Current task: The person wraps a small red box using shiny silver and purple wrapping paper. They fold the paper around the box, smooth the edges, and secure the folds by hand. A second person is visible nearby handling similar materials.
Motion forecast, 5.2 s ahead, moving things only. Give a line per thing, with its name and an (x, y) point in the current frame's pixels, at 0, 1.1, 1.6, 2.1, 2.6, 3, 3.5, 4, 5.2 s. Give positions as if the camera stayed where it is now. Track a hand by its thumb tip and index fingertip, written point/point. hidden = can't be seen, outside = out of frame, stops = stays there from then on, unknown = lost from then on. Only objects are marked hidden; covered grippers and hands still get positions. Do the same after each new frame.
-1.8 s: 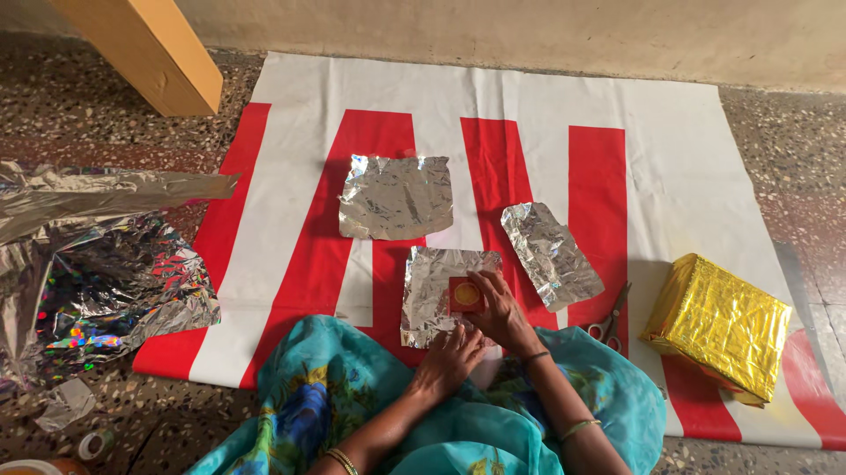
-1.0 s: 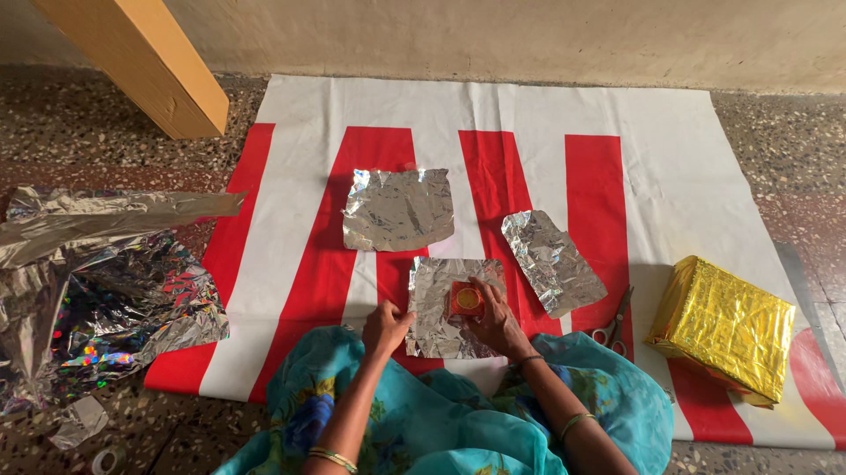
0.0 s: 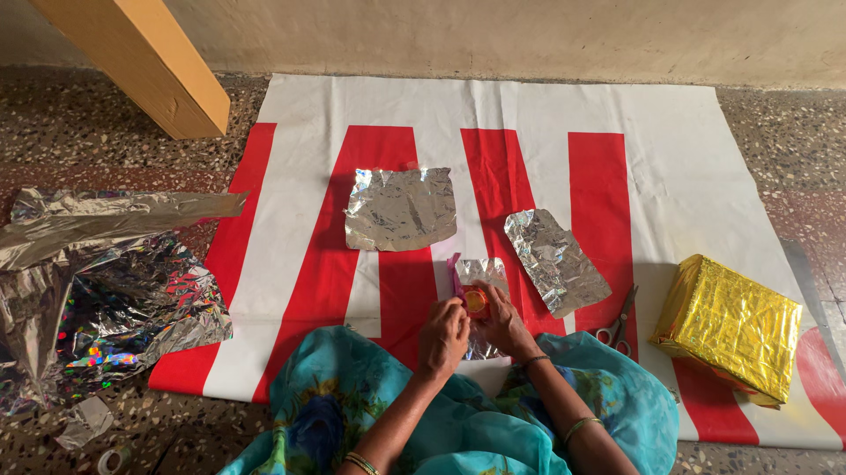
left hand: (468, 317)/(462, 313) (439, 312)/(430, 297) (477, 314)/(450, 284) (504, 317)/(471, 288) (503, 321)/(480, 290) (492, 321)/(483, 291) (491, 330)/(483, 292) (484, 329)/(476, 297) (479, 341)/(464, 297)
right hand: (471, 320)/(474, 282) (476, 327)/(472, 284) (474, 317)/(470, 285) (506, 311)/(513, 269) (504, 315)/(513, 300) (498, 319)/(495, 302) (498, 318)/(494, 299) (511, 321)/(511, 300) (518, 318)/(521, 303)

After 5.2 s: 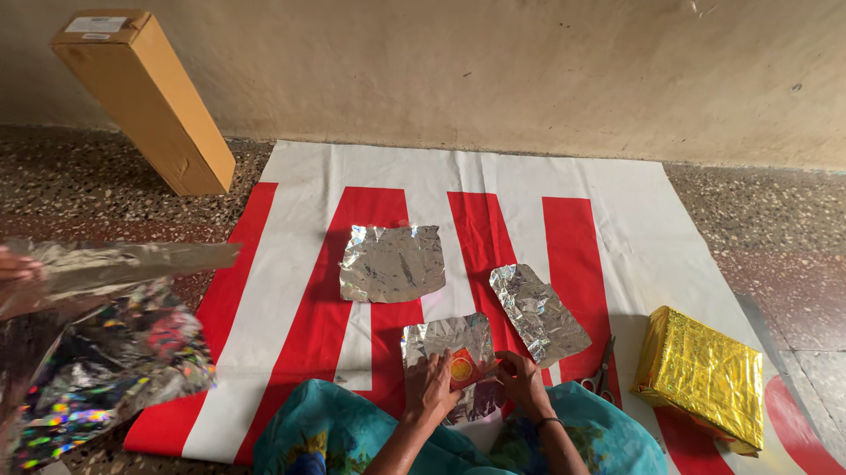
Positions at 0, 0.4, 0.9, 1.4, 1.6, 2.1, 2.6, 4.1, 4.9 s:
left hand: (460, 394)/(446, 348) (457, 394)/(441, 351) (444, 385)/(439, 354) (449, 385)/(438, 349) (436, 363)/(409, 317) (425, 362)/(410, 369) (387, 377)/(375, 355) (270, 414)/(262, 446) (364, 426)/(352, 408)
right hand: (498, 371)/(500, 356) (487, 351)/(493, 337) (480, 362)/(472, 354) (499, 355)/(495, 335) (503, 359)/(499, 345) (462, 383)/(475, 339) (464, 388)/(484, 339) (416, 426)/(403, 397) (392, 465)/(392, 437)

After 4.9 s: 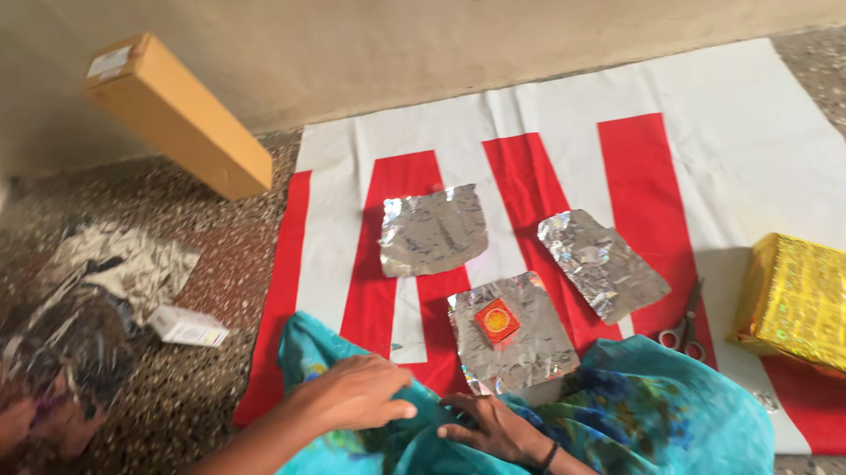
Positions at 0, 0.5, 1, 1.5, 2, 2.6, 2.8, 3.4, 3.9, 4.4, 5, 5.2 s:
small red box: (496, 321) (496, 321) (496, 321) (500, 326) (504, 335) (501, 333) (499, 332) (493, 333) (492, 336) (499, 343) (497, 328) hidden
silver and purple wrapping sheet: (512, 335) (512, 335) (499, 333) (501, 331) (498, 330) (496, 327) (496, 327) (487, 318) (484, 320) (484, 328) (488, 340) (488, 345)
left hand: (405, 411)/(394, 393) (467, 357)/(446, 380) (481, 379)/(460, 392) (462, 366)/(459, 371) (462, 364)/(459, 368) (457, 362)/(457, 363) (458, 359)/(458, 361) (455, 349)/(463, 347) (464, 316)/(439, 299) (481, 353)/(490, 320) (498, 338)/(491, 326) (499, 330)/(490, 321)
right hand: (447, 437)/(447, 409) outside (503, 331)/(528, 289) (506, 349)/(504, 304) (509, 355)/(503, 311) (514, 360)/(508, 308) (507, 392)/(494, 333) (508, 362)/(484, 333) (502, 361)/(485, 336) (504, 363)/(495, 326) (509, 340)/(500, 323) (505, 335)/(497, 321)

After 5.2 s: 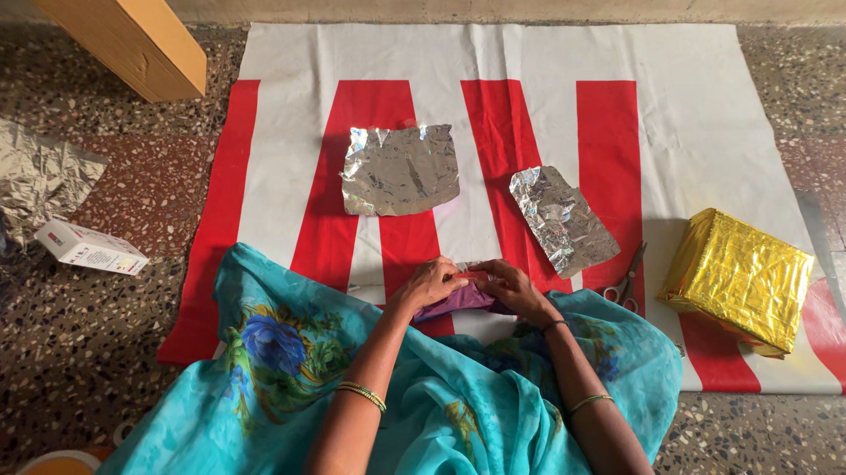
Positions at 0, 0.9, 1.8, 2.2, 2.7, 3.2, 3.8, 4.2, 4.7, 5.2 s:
silver and purple wrapping sheet: (463, 293) (460, 293) (464, 275) (466, 270) (470, 266) (465, 264) (468, 262) (471, 261) (472, 265) (478, 272)
left hand: (467, 282)/(458, 272) (471, 277)/(456, 283) (456, 237)/(452, 232) (480, 302)/(476, 254) (470, 284)/(470, 249) (473, 286)/(467, 245) (477, 284)/(469, 240) (473, 282)/(469, 243) (473, 286)/(474, 241) (471, 285)/(480, 251)
right hand: (479, 285)/(472, 271) (475, 313)/(472, 265) (473, 280)/(472, 255) (478, 269)/(472, 250) (505, 246)/(511, 215) (470, 290)/(485, 244) (470, 285)/(483, 246) (465, 290)/(484, 244) (499, 315)/(502, 296) (476, 311)/(493, 279)

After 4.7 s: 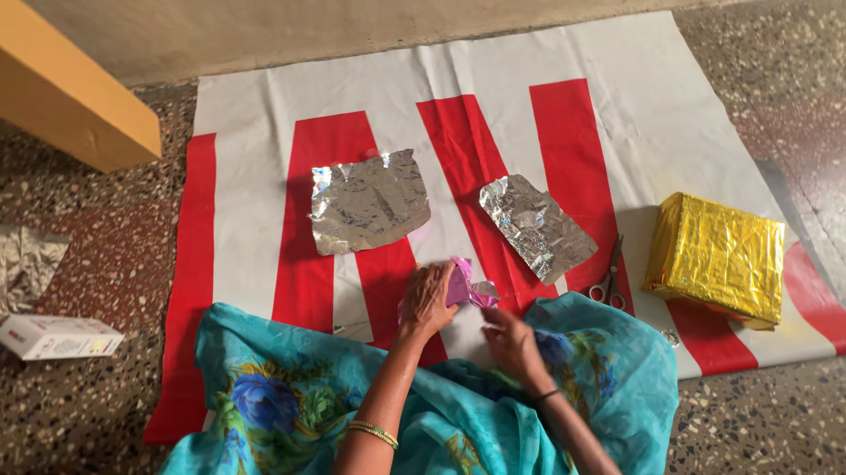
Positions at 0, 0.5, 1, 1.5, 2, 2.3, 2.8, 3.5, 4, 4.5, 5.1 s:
silver and purple wrapping sheet: (452, 286) (459, 292) (438, 297) (451, 295) (446, 297) (452, 294) (450, 296) (457, 294) (446, 298) stops
left hand: (457, 307)/(450, 262) (454, 307)/(457, 271) (442, 308)/(458, 270) (454, 316)/(451, 277) (452, 313)/(462, 270) (441, 308)/(463, 269) (444, 308)/(457, 276) (458, 317)/(460, 273) (456, 312)/(459, 276) (453, 317)/(459, 276) (450, 310)/(469, 272)
right hand: (487, 331)/(488, 311) (463, 331)/(476, 296) (466, 333)/(467, 287) (495, 325)/(495, 287) (474, 295)/(473, 272) (486, 271)/(484, 269) (480, 273)/(477, 270) (473, 332)/(472, 320) (474, 331)/(479, 301) (473, 327)/(462, 294) (477, 302)/(501, 262)

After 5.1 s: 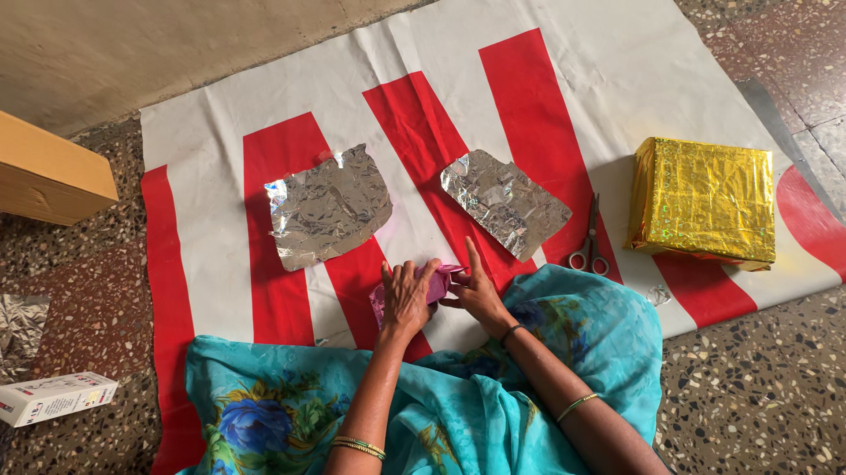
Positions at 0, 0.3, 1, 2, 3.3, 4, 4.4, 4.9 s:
silver and purple wrapping sheet: (422, 288) (418, 288) (419, 287) (425, 280) (398, 302) (422, 328) (429, 326) (440, 320)
left hand: (427, 299)/(436, 259) (434, 303)/(437, 261) (431, 304)/(421, 250) (435, 301)/(423, 253) (369, 272)/(365, 260) (434, 297)/(408, 314) (443, 341)/(427, 307) (446, 348)/(429, 305)
right hand: (449, 287)/(468, 240) (461, 298)/(451, 266) (454, 328)/(446, 284) (464, 302)/(445, 285) (434, 306)/(417, 270) (455, 328)/(430, 297) stops

